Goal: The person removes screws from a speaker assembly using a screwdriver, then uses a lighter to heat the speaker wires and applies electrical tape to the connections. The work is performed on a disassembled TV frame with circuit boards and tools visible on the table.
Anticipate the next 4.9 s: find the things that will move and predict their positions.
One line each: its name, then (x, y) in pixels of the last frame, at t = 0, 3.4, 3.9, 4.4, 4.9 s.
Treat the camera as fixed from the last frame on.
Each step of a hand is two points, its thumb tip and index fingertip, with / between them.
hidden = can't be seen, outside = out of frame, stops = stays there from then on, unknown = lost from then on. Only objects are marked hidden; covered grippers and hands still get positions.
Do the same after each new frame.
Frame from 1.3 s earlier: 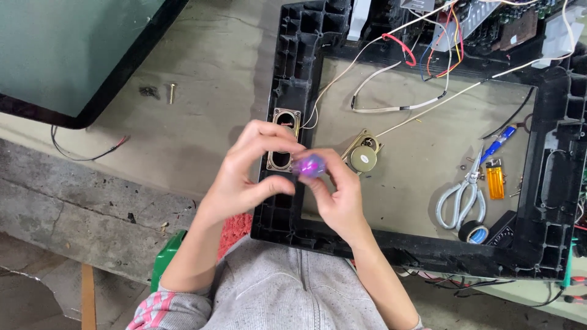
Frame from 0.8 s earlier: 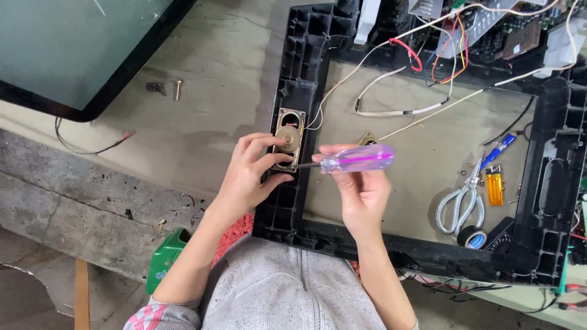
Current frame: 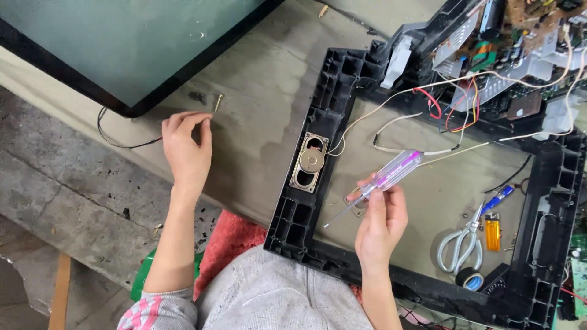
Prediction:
purple-handled screwdriver: (381, 183) hidden hidden (465, 272) (336, 182)
right hand: (379, 190)/(375, 179) (544, 215)/(518, 227) unknown

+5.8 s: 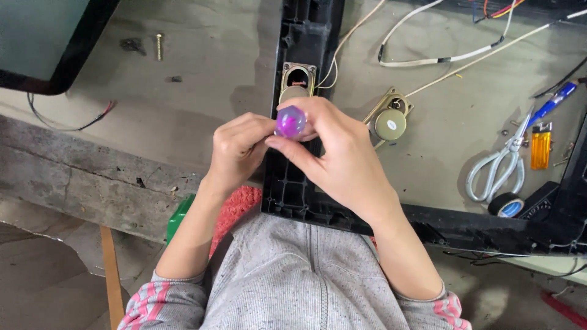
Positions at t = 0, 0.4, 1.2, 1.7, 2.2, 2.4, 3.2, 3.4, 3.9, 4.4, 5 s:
purple-handled screwdriver: (290, 123) (298, 126) (292, 141) (276, 148) hidden hidden hidden (277, 141) (281, 135) (285, 129) (282, 182)
left hand: (277, 129)/(281, 127) (280, 130)/(284, 128) (281, 138)/(286, 133) (270, 135)/(273, 141) (275, 139)/(275, 150) (276, 142)/(274, 151) (284, 146)/(270, 157) (279, 148)/(269, 152) (285, 153)/(278, 160) (284, 135)/(286, 121) (288, 167)/(289, 159)
right hand: (272, 142)/(284, 117) (277, 145)/(293, 119) (264, 152)/(287, 133) (259, 162)/(262, 134) (247, 144)/(261, 208) (244, 142)/(273, 204) (234, 148)/(300, 191) (228, 126)/(238, 164) (237, 164)/(308, 197) (258, 151)/(296, 119) (267, 192)/(246, 182)

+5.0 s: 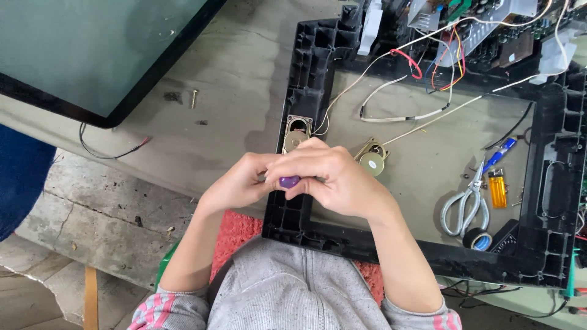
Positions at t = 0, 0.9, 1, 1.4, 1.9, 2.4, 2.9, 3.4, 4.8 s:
purple-handled screwdriver: (289, 181) (294, 164) (292, 172) (289, 165) (287, 165) (282, 165) (282, 173) (289, 165) (295, 163)
left hand: (290, 186)/(291, 179) (299, 181)/(280, 164) (307, 188)/(284, 165) (287, 176)/(287, 162) (293, 175)/(292, 158) (290, 178)/(287, 159) (288, 180)/(290, 169) (290, 177)/(292, 159) (291, 171)/(292, 155)
right hand: (278, 189)/(265, 178) (274, 193)/(275, 149) (271, 195)/(278, 151) (280, 175)/(264, 154) (285, 171)/(271, 153) (282, 173)/(266, 151) (282, 187)/(268, 159) (289, 177)/(276, 148) (292, 172)/(294, 149)

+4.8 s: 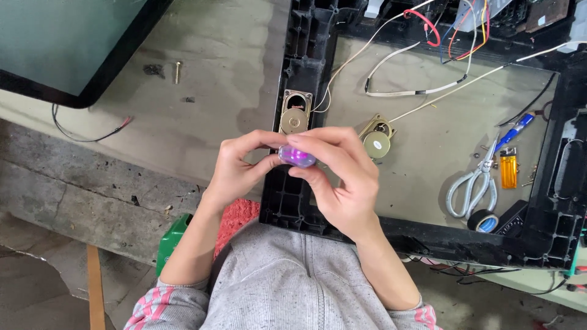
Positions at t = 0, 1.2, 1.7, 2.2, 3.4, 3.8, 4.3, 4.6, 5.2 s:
purple-handled screwdriver: (295, 155) (356, 165) (356, 168) (343, 168) (324, 171) (327, 170) (329, 171) (327, 171) (400, 123)
left hand: (290, 158)/(291, 140) (280, 154)/(269, 150) (285, 155)/(272, 149) (284, 157)/(271, 149) (277, 151)/(269, 144) (279, 150)/(270, 146) (260, 134)/(251, 134) (195, 96)/(187, 100) (228, 82)/(227, 76)
right hand: (291, 165)/(293, 138) (364, 167)/(383, 148) (358, 171)/(381, 155) (335, 168)/(353, 152) (305, 164)/(307, 156) (307, 165)/(308, 156) (309, 166)/(310, 157) (309, 166)/(309, 156) (455, 75)/(418, 95)

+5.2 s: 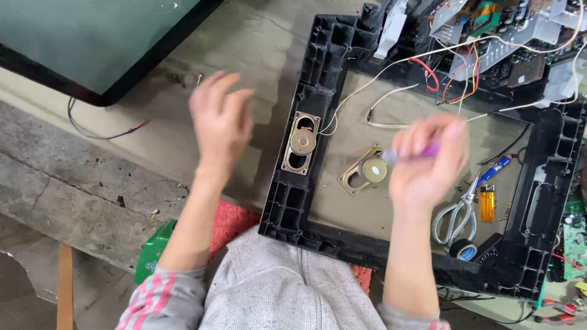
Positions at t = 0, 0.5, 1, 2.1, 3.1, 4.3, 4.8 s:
purple-handled screwdriver: (404, 154) (352, 106) (355, 111) (367, 117) (371, 110) (341, 119) (360, 112)
left hand: (250, 100)/(251, 94) (343, 125)/(342, 115) (347, 126)/(351, 115) (346, 124)/(345, 123) (342, 118)/(340, 120) (334, 124)/(320, 118) (340, 115)/(345, 111)
right hand: (453, 120)/(421, 132) (386, 71)/(350, 83) (384, 77)/(352, 87) (376, 90)/(350, 102) (369, 83)/(346, 92) (348, 100)/(332, 121) (358, 99)/(364, 88)

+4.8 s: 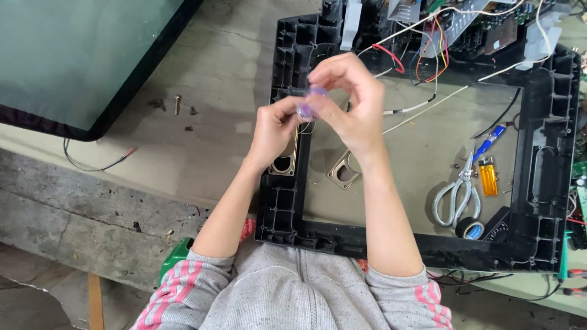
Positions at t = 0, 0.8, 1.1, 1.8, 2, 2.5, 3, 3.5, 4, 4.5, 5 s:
purple-handled screwdriver: (309, 106) (310, 94) (310, 96) (321, 99) (321, 93) (301, 89) (308, 89) (300, 98) (319, 93) (308, 78) (337, 66)
left hand: (309, 112)/(313, 107) (311, 112)/(305, 106) (305, 110)/(308, 102) (311, 111)/(303, 107) (308, 114)/(313, 106) (307, 109)/(296, 110) (305, 108)/(309, 109) (309, 116)/(297, 111) (303, 111)/(310, 108) (306, 107)/(311, 101) (308, 124)/(302, 98)
right hand: (302, 94)/(310, 83) (294, 94)/(299, 73) (313, 92)/(298, 63) (293, 95)/(314, 55) (303, 92)/(325, 79) (294, 96)/(309, 79) (291, 97)/(300, 63) (280, 108)/(286, 78) (296, 95)/(303, 72) (311, 90)/(310, 63) (332, 78)/(340, 53)

